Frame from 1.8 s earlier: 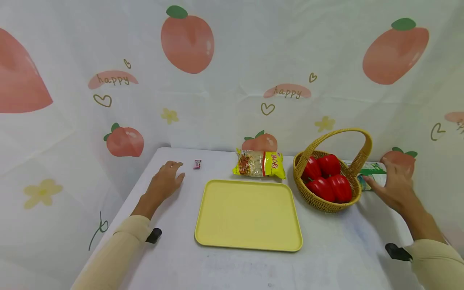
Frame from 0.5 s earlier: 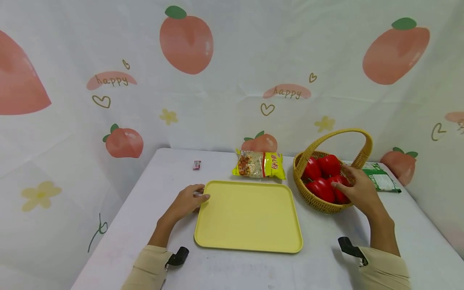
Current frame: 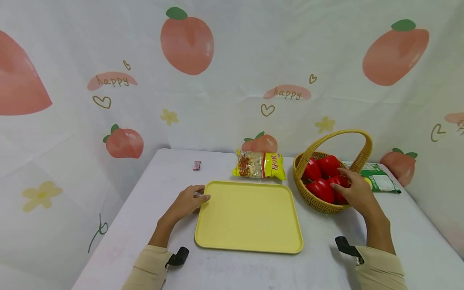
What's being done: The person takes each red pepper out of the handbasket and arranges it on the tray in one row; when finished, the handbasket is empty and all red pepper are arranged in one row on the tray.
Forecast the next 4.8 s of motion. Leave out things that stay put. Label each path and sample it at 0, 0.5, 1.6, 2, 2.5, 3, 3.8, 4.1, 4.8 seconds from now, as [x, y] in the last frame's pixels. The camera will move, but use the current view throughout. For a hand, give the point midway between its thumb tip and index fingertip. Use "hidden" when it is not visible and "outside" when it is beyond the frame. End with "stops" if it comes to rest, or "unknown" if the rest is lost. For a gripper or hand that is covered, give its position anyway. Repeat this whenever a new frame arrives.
red bell pepper: [339, 188] [339, 188] [344, 181] [338, 172] [319, 175] [287, 178] [254, 186] [242, 188] [222, 189]
right hand: [334, 177] [332, 184] [343, 172] [344, 167] [320, 170] [292, 176] [256, 186] [243, 188] [224, 188]

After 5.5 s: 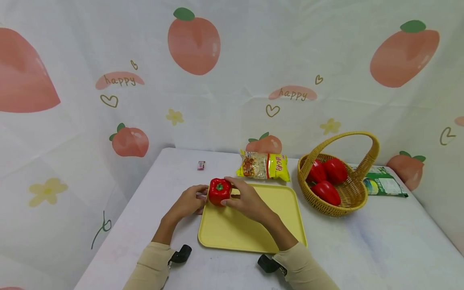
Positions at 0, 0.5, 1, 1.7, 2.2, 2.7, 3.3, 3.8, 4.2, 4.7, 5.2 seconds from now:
red bell pepper: [326, 193] [326, 193] [326, 193] [326, 193] [326, 193] [326, 193] [326, 193] [325, 192] [323, 191] [328, 189] [333, 178]
right hand: [221, 191] [221, 190] [234, 186] [271, 178] [303, 172] [322, 173] [320, 182] [319, 186] [318, 186] [327, 181] [339, 173]

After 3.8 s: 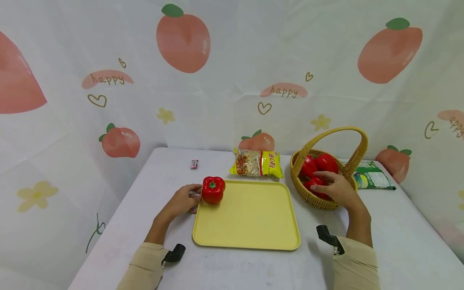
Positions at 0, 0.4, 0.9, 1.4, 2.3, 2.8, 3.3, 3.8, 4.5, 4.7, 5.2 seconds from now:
red bell pepper: [317, 187] [315, 186] [320, 184] [324, 172] [295, 168] [271, 173] [256, 178] [246, 180] [238, 188] stops
right hand: [311, 182] [310, 181] [319, 176] [331, 168] [299, 165] [276, 172] [260, 177] [249, 180] [240, 188] stops

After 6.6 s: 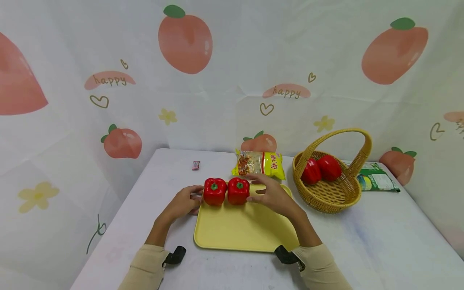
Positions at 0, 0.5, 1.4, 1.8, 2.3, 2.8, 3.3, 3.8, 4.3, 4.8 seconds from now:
right hand: [244, 187] [267, 178] [325, 161] [329, 154] [325, 154] [322, 157] [322, 161] [322, 163] [321, 165] [328, 166]

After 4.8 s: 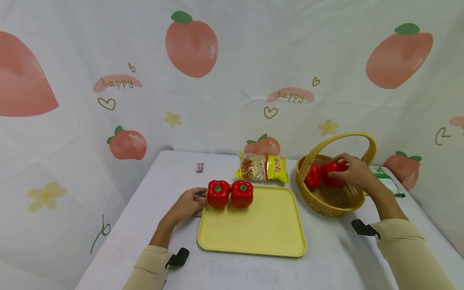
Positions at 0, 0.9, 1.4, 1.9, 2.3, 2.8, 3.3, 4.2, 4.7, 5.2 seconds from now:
red bell pepper: [334, 175] [329, 181] [303, 185] [283, 188] [274, 190] [268, 192] [266, 194] stops
right hand: [331, 169] [331, 184] [306, 190] [287, 192] [277, 194] [271, 196] [270, 199] [269, 195] stops

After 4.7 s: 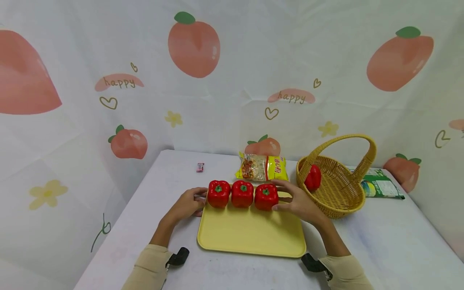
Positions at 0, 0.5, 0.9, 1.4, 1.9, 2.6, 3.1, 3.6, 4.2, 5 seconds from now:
right hand: [269, 195] [267, 196] [272, 193] [300, 185] [323, 172] [320, 164] [313, 168] [312, 169] [311, 169] [317, 169]

